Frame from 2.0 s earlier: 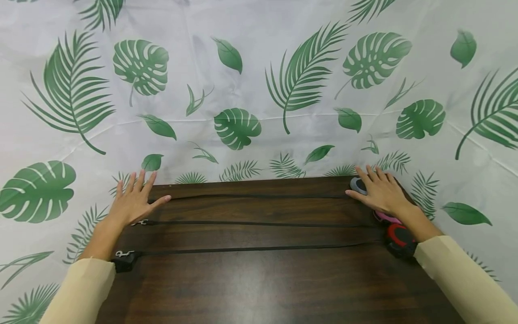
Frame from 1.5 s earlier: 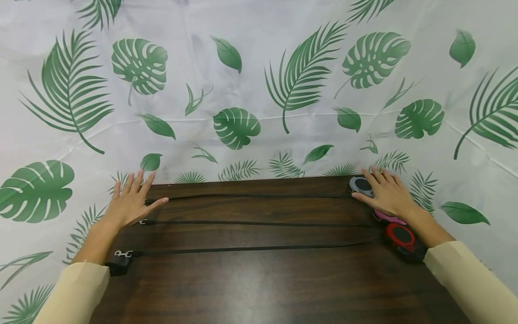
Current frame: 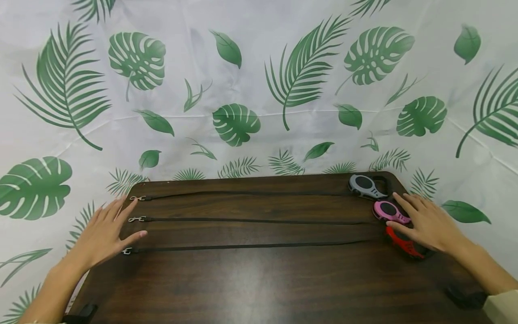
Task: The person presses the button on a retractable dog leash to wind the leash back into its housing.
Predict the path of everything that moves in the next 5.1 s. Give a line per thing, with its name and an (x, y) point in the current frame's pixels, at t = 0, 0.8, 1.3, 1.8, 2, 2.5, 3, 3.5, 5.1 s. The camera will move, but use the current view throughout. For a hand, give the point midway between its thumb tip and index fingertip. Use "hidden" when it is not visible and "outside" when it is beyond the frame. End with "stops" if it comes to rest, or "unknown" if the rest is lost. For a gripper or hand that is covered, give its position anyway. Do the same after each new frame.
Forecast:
red retractable dog leash: (404, 243) (404, 243) (404, 243) (403, 238) (403, 238) (404, 238) (404, 236) (408, 234) (419, 226)
left hand: (144, 216) (145, 247) (143, 255) (141, 254) (142, 254) (142, 251) (140, 247) (138, 247) (139, 237)
right hand: (393, 208) (406, 231) (408, 239) (406, 244) (405, 245) (407, 244) (408, 242) (413, 237) (419, 219)

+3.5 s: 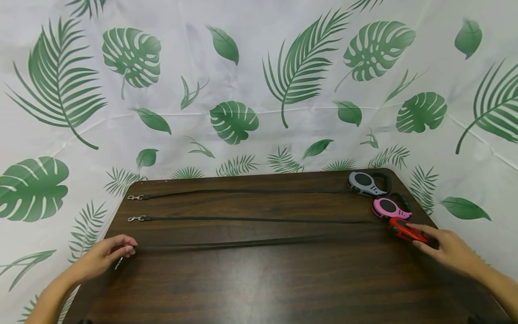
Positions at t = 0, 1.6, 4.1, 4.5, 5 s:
red retractable dog leash: (409, 232) (419, 224) (420, 217) (412, 214) (408, 214)
left hand: (136, 247) (137, 237) (125, 224) (127, 223) (132, 222)
right hand: (412, 234) (419, 216) unknown

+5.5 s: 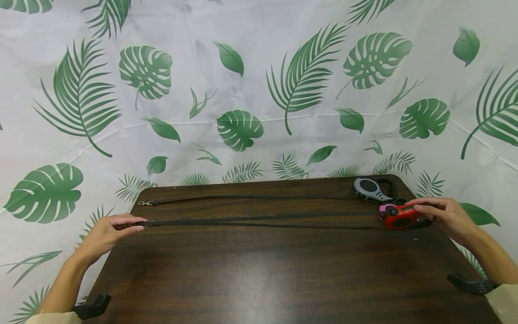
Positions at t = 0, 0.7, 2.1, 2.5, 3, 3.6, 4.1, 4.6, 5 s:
red retractable dog leash: (405, 217) (393, 217) (366, 222) (357, 220) (349, 220) (341, 219) (337, 215) (331, 214) (326, 215)
left hand: (148, 225) (156, 225) (170, 228) (174, 228) (177, 228) (182, 228) (186, 226) (191, 226) (194, 226)
right hand: (412, 206) (400, 206) (375, 211) (365, 209) (358, 208) (350, 207) (348, 204) (343, 203) (338, 205)

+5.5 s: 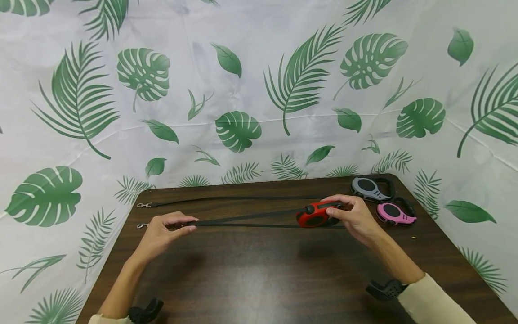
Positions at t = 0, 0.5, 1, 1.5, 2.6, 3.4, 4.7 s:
red retractable dog leash: (316, 215) (309, 216) (305, 218) (298, 219) (283, 223) (273, 224) (267, 226)
left hand: (199, 224) (204, 224) (210, 225) (215, 225) (229, 226) (240, 225) (255, 224)
right hand: (327, 207) (319, 208) (312, 210) (305, 211) (289, 216) (280, 217) (273, 219)

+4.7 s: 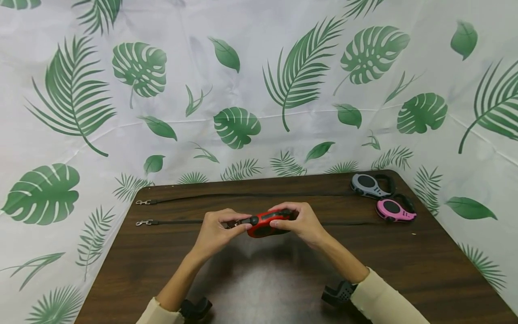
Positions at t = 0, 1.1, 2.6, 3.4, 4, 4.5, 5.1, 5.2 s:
red retractable dog leash: (266, 224) (267, 226) (260, 250) (259, 252) stops
left hand: (254, 222) (256, 228) (255, 242) (253, 248) (252, 250) (246, 247) (224, 235) (220, 234)
right hand: (272, 217) (271, 221) (267, 237) (266, 237) (266, 241) (270, 238) (289, 229) (292, 228)

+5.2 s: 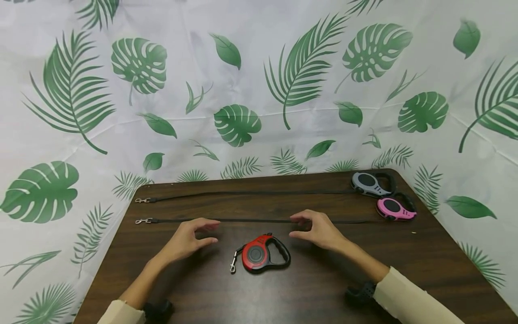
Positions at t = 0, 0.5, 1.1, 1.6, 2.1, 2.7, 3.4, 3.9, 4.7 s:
left hand: (220, 232) (197, 227) (173, 223) (163, 220) (156, 220) (161, 221) (157, 223) (156, 225) (150, 220)
right hand: (293, 226) (313, 223) (343, 218) (370, 210) (393, 209) (398, 213) (398, 213) stops

